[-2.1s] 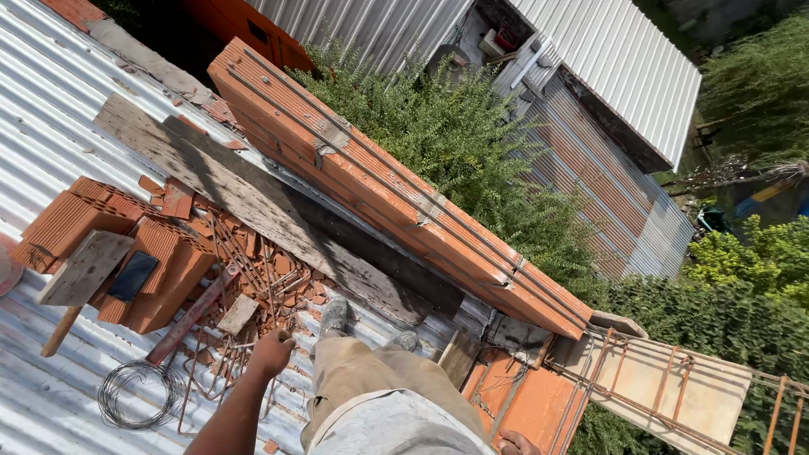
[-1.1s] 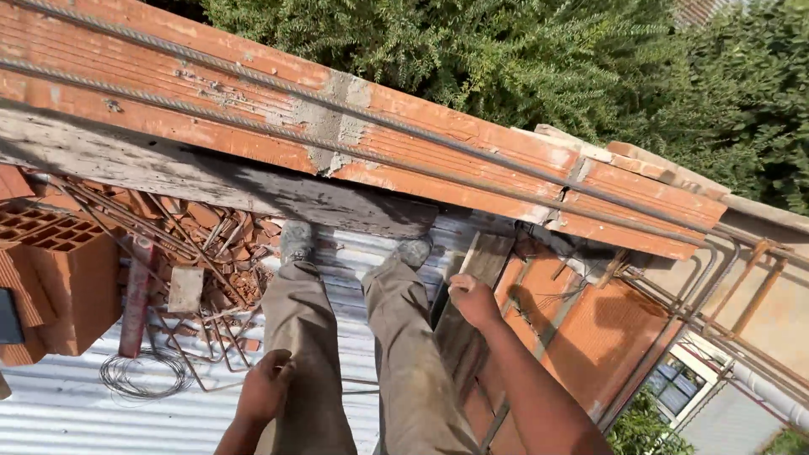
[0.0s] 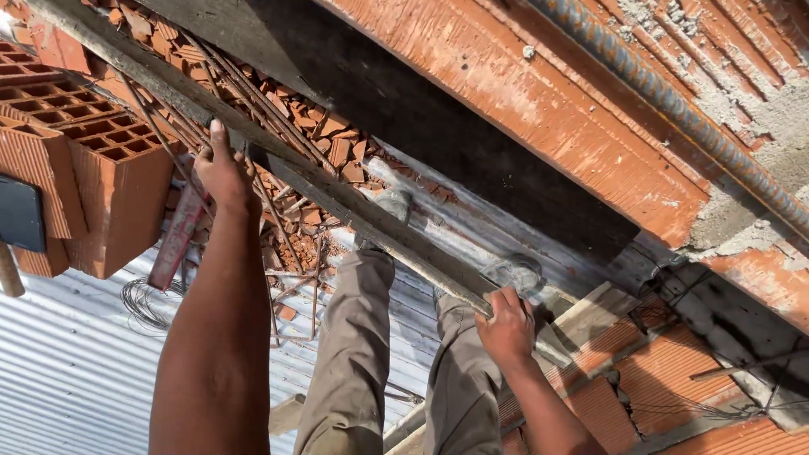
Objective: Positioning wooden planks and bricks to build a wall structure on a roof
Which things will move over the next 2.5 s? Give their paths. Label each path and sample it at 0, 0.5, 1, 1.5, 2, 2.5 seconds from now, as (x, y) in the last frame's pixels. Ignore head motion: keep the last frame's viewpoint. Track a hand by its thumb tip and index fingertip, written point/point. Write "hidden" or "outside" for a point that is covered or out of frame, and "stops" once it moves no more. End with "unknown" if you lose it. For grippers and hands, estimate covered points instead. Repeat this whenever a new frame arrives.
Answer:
pale weathered wooden plank: (278, 162) (282, 213) (319, 280) (398, 267) (471, 245) (438, 220)
left hand: (213, 128)/(218, 151) (245, 189)/(239, 187) (252, 274)/(240, 291) (315, 367)/(281, 262) (520, 300)/(499, 291) (409, 127)/(412, 134)
right hand: (477, 318)/(487, 304) (520, 376)/(523, 361) outside/(629, 439) outside outside outside

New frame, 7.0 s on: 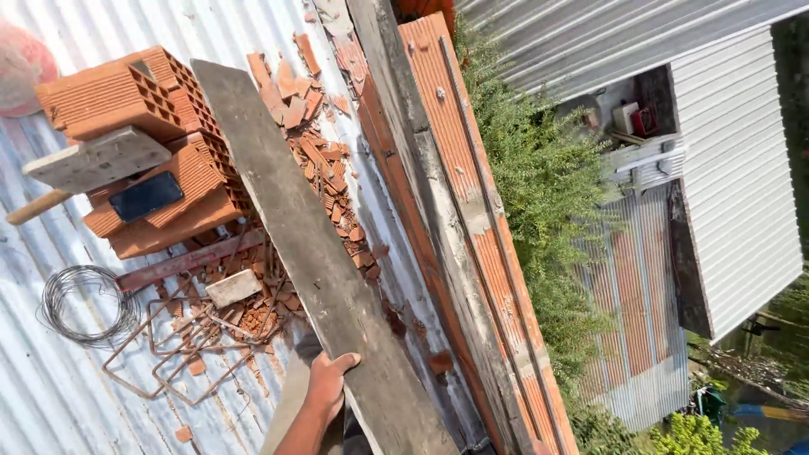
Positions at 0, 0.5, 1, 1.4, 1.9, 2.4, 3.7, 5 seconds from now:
pale weathered wooden plank: hidden (435, 216) (453, 277) (460, 293) (461, 320) (461, 346) stops
dark wooden plank: (322, 272) (324, 297) (342, 323) (407, 340) (549, 293) (601, 275) (718, 376) (584, 367)
left hand: (356, 355)/(354, 340) (357, 358)/(330, 359) (368, 404)/(354, 377) outside/(397, 400) (561, 442)/(518, 360) (597, 367)/(566, 322) (658, 306)/(669, 295) (566, 318)/(563, 320)

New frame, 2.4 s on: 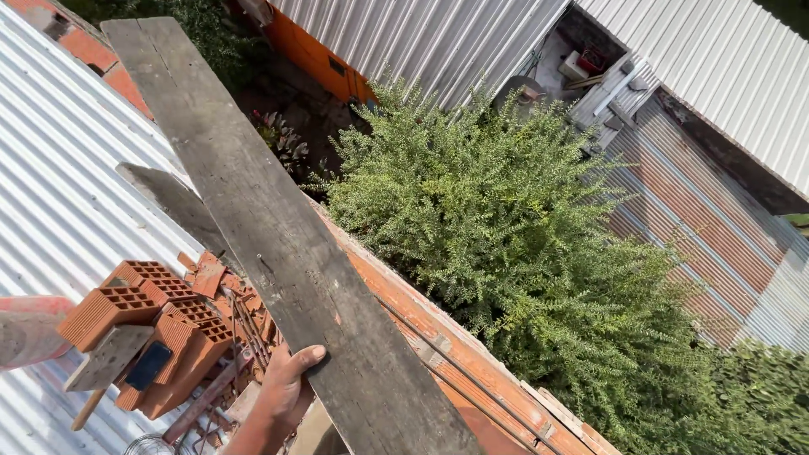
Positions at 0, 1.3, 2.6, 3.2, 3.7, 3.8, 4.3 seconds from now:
dark wooden plank: (316, 291) (444, 308) (451, 337) (426, 320) (443, 330) (444, 332) (406, 307)
left hand: (322, 350)/(322, 328) (393, 282)/(403, 270) (412, 309)/(424, 309) (423, 318)/(430, 325) (423, 321)/(423, 326) stops
right hand: (447, 436)/(437, 433) (514, 388)/(517, 358) (513, 394)/(498, 361) (502, 395)/(500, 379) (501, 398)/(509, 376) (508, 398)/(519, 378) (462, 373)/(476, 354)

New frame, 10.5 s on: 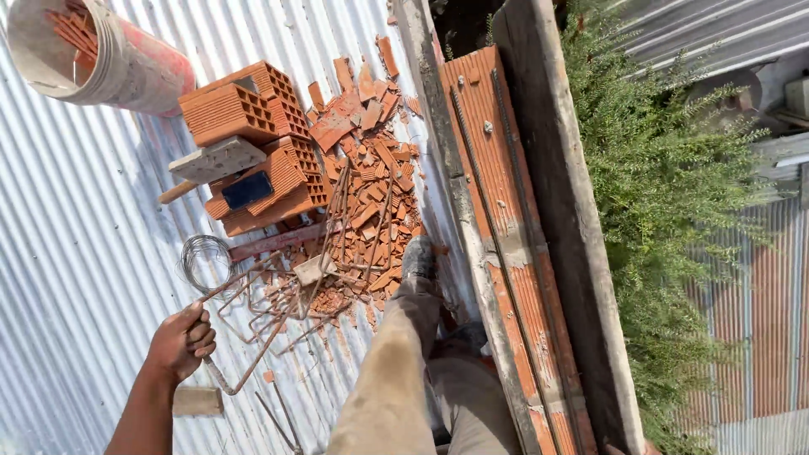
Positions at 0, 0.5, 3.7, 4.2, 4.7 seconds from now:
dark wooden plank: hidden (597, 363) outside outside outside
bent rebar clamp: (240, 322) outside (659, 436) (654, 434) (651, 437)
left hand: (202, 300)/(209, 317) outside outside/(631, 433) outside/(633, 428) outside/(631, 424)

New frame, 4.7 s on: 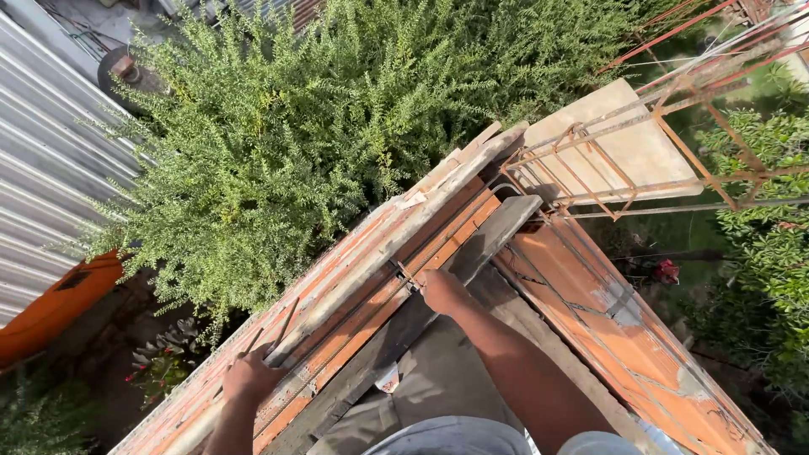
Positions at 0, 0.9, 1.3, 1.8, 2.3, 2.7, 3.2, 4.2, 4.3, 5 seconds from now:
dark wooden plank: (303, 329) (302, 340) (297, 345) (268, 367) (270, 362) (289, 352) (297, 343) (302, 346) (300, 346) (294, 348)
bent rebar clamp: (269, 339) (255, 353) (256, 355) (253, 353) (293, 315) (304, 304) (401, 170) (442, 396) (428, 422) (391, 327)
left hand: (294, 359)/(273, 347) (282, 378)/(273, 348) (279, 379)/(276, 352) (282, 376)/(277, 357) (284, 375)/(257, 336) (280, 384)/(262, 331) (274, 378)/(280, 346) (275, 383)/(278, 349) (278, 382)/(276, 352) (285, 375)/(285, 348)
right hand: (427, 287)/(420, 277) (421, 289)/(423, 273) (404, 264)/(401, 258) (284, 370)/(270, 355) (290, 364)/(289, 343) (317, 305)/(319, 286) (433, 204)/(447, 200) (477, 421)/(524, 411) (435, 450)/(480, 437) (388, 345)/(406, 334)

